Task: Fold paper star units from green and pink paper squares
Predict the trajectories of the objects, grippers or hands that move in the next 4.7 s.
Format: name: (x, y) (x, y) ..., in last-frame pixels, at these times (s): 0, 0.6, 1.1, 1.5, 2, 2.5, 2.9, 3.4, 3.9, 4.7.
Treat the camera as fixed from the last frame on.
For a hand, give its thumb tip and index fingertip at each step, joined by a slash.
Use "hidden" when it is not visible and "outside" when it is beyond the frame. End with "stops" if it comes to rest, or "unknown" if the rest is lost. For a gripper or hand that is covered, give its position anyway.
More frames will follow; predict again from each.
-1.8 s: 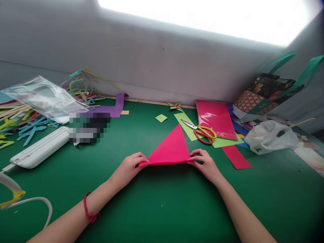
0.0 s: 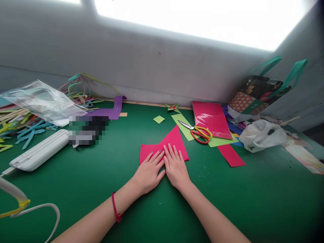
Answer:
folded pink paper sheet: (168, 148) (167, 148) (169, 149) (171, 149) (171, 149) (169, 136) (171, 132) (169, 130) (172, 127) (167, 134)
left hand: (166, 171)/(169, 157) (167, 178)/(172, 161) (140, 175)/(137, 157) (150, 161)/(151, 158) (157, 162)/(154, 162) (157, 146)/(162, 146) (153, 138)/(167, 143) (161, 146)/(167, 143) (166, 153)/(170, 143) (155, 143)/(160, 138)
right hand: (164, 158)/(164, 146) (175, 159)/(178, 147) unknown

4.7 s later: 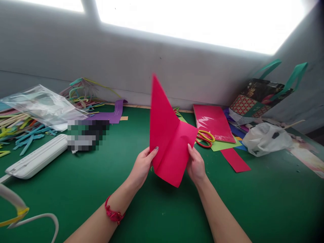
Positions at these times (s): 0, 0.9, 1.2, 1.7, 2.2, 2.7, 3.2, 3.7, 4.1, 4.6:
folded pink paper sheet: (170, 138) (167, 136) (171, 139) (170, 142) (169, 137) (167, 132) (178, 125) (179, 126) (177, 125) (181, 125)
left hand: (158, 148)/(162, 142) (170, 159)/(172, 154) (152, 142)/(161, 144) (158, 152)/(158, 147) (158, 146)/(160, 142) (158, 137)/(161, 136) (169, 129)/(174, 133) (171, 132)/(173, 138) (172, 131)/(173, 136) (174, 138)/(173, 142)
right hand: (189, 145)/(184, 139) (180, 149)/(177, 142) (178, 149)/(178, 147) (187, 145)/(185, 141) (183, 147)/(182, 140) (185, 141)/(180, 142) (181, 132)/(177, 138) (179, 134)/(175, 136) (189, 132)/(176, 139) (186, 134)/(177, 143)

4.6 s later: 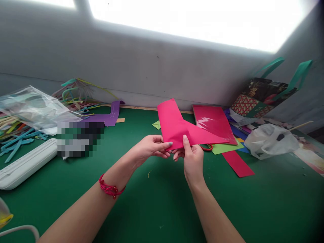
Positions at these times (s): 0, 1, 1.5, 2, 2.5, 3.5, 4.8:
folded pink paper sheet: (180, 128) (176, 127) (172, 126) (174, 127) (176, 125) (166, 126) (162, 124)
left hand: (172, 143)/(171, 147) (171, 137)/(173, 141) (170, 136)/(171, 134) (173, 141)/(173, 140) (174, 138)/(176, 137) (146, 120)/(149, 116) (135, 115)/(139, 114)
right hand: (186, 138)/(175, 148) (185, 139)/(175, 147) (185, 138)/(178, 138) (186, 138)/(181, 148) (188, 138)/(182, 147) (181, 139)/(181, 153) (177, 139)/(174, 136)

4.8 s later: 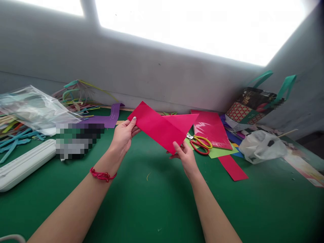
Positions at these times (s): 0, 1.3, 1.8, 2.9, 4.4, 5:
folded pink paper sheet: (162, 128) (163, 135) (168, 141) (162, 152) (159, 145) (162, 150)
scissors with red and yellow handles: (196, 142) (196, 142) (196, 142) (196, 142) (199, 147) (192, 148)
left hand: (137, 118)/(140, 117) (155, 137)/(156, 144) (158, 134)/(161, 134) (153, 147)/(153, 150) (147, 142)/(145, 146) (153, 149)/(151, 152)
right hand: (177, 143)/(173, 140) (191, 137)/(183, 135) (181, 143)/(179, 140) (189, 143)/(185, 147) (187, 147)/(184, 152) (182, 150)/(180, 148)

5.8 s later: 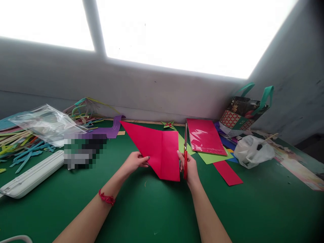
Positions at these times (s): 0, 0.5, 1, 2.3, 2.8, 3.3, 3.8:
folded pink paper sheet: (158, 150) (149, 114) (142, 111) (150, 118) (148, 122) (150, 119) (151, 121)
scissors with red and yellow handles: (185, 151) (176, 157) (168, 161) (170, 161) (167, 169) stops
left hand: (152, 156)/(151, 157) (147, 126)/(145, 127) (140, 122)/(139, 123) (149, 128)/(147, 129) (146, 133)/(144, 135) (146, 130)/(146, 132) (148, 132)/(148, 133)
right hand: (179, 153)/(179, 157) (174, 156)/(169, 168) (166, 165)/(164, 175) (169, 162)/(165, 176) (168, 168)/(159, 181) (165, 170)/(159, 183) (165, 170)/(159, 184)

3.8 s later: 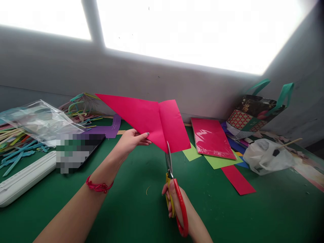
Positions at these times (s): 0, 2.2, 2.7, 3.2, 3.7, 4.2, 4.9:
folded pink paper sheet: (154, 122) (159, 128) (160, 128) (160, 128) (160, 128) (159, 128) (165, 134)
left hand: (151, 134)/(150, 135) (153, 138)/(152, 139) (154, 139)/(154, 139) (156, 140)/(155, 140) (156, 140)/(156, 141) (156, 140)/(156, 140) (160, 146)/(161, 146)

